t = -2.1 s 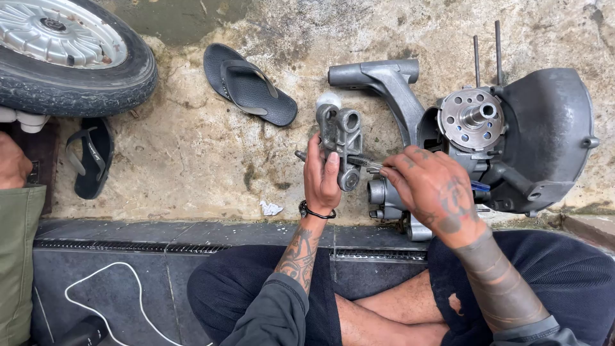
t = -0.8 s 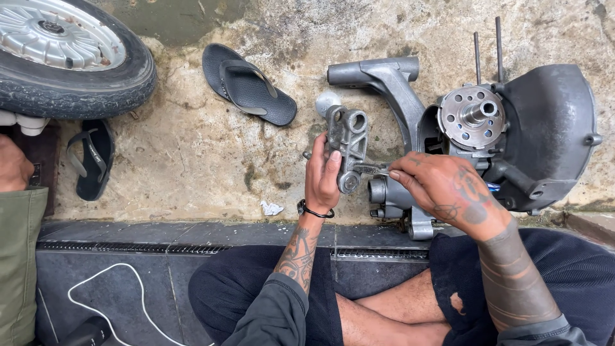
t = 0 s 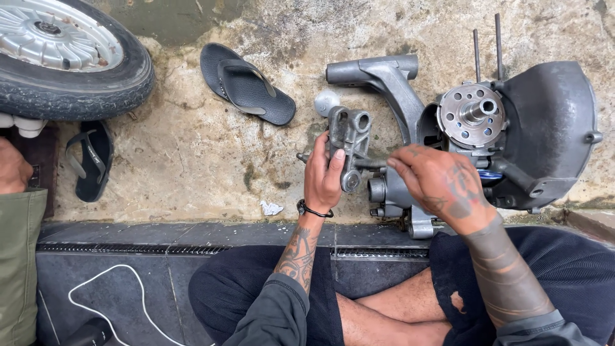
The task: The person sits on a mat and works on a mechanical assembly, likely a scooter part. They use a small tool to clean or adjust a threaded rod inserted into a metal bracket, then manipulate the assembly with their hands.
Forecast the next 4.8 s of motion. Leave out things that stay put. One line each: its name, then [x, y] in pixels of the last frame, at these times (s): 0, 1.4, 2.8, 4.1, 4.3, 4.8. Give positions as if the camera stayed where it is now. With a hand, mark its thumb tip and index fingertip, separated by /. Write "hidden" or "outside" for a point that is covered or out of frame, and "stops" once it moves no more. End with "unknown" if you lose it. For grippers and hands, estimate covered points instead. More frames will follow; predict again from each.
forked metal bracket with threaded shaft: [351, 146] [341, 145] [358, 153] [369, 174] [365, 202] outside
small blue-handled brush: [423, 167] [418, 166] [437, 143] [469, 169] [537, 202] outside
left hand: [338, 151]/[336, 132] [326, 149]/[335, 132] [348, 161]/[350, 138] [350, 182]/[362, 150] [342, 208]/[357, 170] outside/[406, 321]
right hand: [391, 159]/[389, 162] [388, 158]/[388, 161] [408, 141]/[412, 145] [406, 176]/[425, 172] [464, 186]/[483, 194] outside

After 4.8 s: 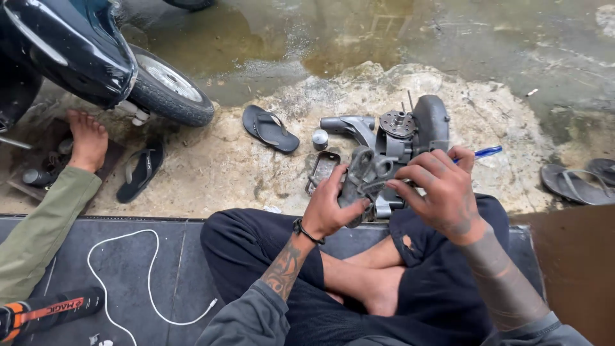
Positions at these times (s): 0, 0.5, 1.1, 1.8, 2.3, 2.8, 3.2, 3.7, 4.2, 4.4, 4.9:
forked metal bracket with threaded shaft: [366, 179] [376, 244] [401, 325] outside [431, 266] [380, 189] [356, 186] [323, 200] [328, 208] [327, 208] [320, 206]
small blue-handled brush: [432, 170] [472, 247] [548, 311] outside [549, 282] [473, 253] [442, 204] [391, 241] [421, 220] [434, 201] [428, 210]
left hand: [374, 207]/[357, 167] [390, 279]/[360, 225] outside/[388, 286] outside/[489, 331] [433, 302]/[449, 246] [368, 205]/[402, 160] [349, 204]/[373, 160] [311, 211]/[343, 177] [316, 225]/[350, 194] [313, 222]/[347, 194] [300, 214]/[340, 194]
right hand: [387, 175]/[397, 178] [405, 257]/[425, 251] [512, 300]/[515, 304] outside [544, 275]/[539, 281] [482, 246]/[463, 243] [443, 211]/[442, 205] [387, 244]/[384, 236] [418, 219]/[412, 210] [438, 202]/[431, 199] [429, 210]/[424, 207]

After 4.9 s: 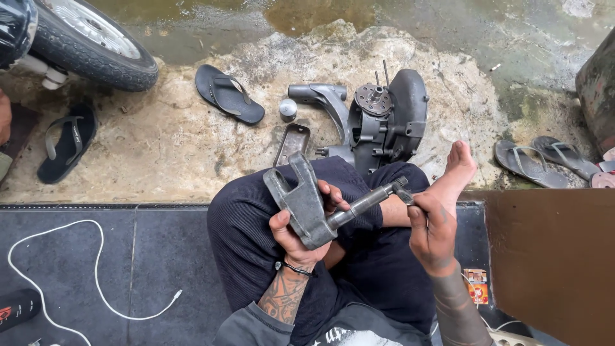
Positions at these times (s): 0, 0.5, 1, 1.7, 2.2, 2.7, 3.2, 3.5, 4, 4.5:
right hand: [416, 205]/[410, 201] [417, 202]/[410, 198] [421, 213]/[410, 210] [424, 203]/[412, 206] [417, 201]/[405, 201] [413, 198]/[398, 198] [412, 198]/[399, 199] [415, 191]/[402, 194] [411, 195]/[400, 198] [412, 196]/[402, 200]

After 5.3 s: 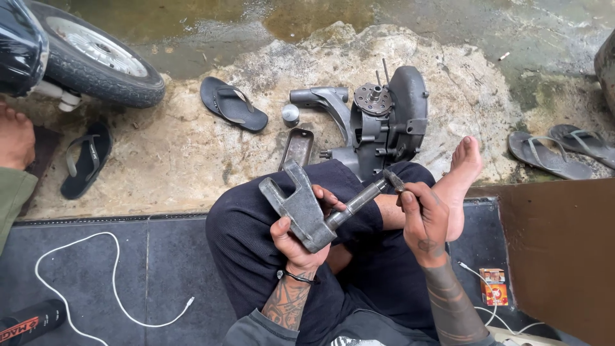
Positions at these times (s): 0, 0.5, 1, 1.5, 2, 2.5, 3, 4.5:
small blue-handled brush: [406, 194] [412, 200] [409, 206] [410, 215] [407, 211] [411, 214] [409, 218] [410, 219]
right hand: [408, 188]/[398, 193] [416, 197]/[405, 199] [410, 203]/[401, 206] [411, 210]/[399, 210] [409, 209]/[394, 208] [413, 210]/[401, 211] [413, 217]/[401, 215] [414, 218]/[401, 217]

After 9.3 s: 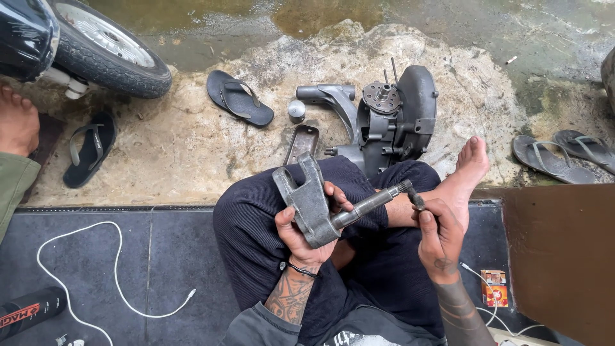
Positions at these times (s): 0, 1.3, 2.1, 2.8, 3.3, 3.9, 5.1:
forked metal bracket with threaded shaft: [310, 205] [314, 205] [316, 202] [319, 203] [326, 205] [338, 213] [342, 218]
small blue-handled brush: [422, 209] [426, 211] [399, 209] [395, 201] [387, 216] [402, 203] [390, 218]
left hand: [287, 209]/[327, 190] [291, 210]/[330, 191] [297, 212]/[330, 186] [304, 219]/[331, 180] [315, 230]/[336, 168] [335, 244]/[351, 183] [344, 257]/[355, 195]
right hand: [427, 208]/[415, 209] [430, 211]/[416, 211] [406, 211]/[393, 213] [401, 199]/[388, 205] [390, 216]/[384, 224] [404, 202]/[396, 199] [392, 220]/[387, 219]

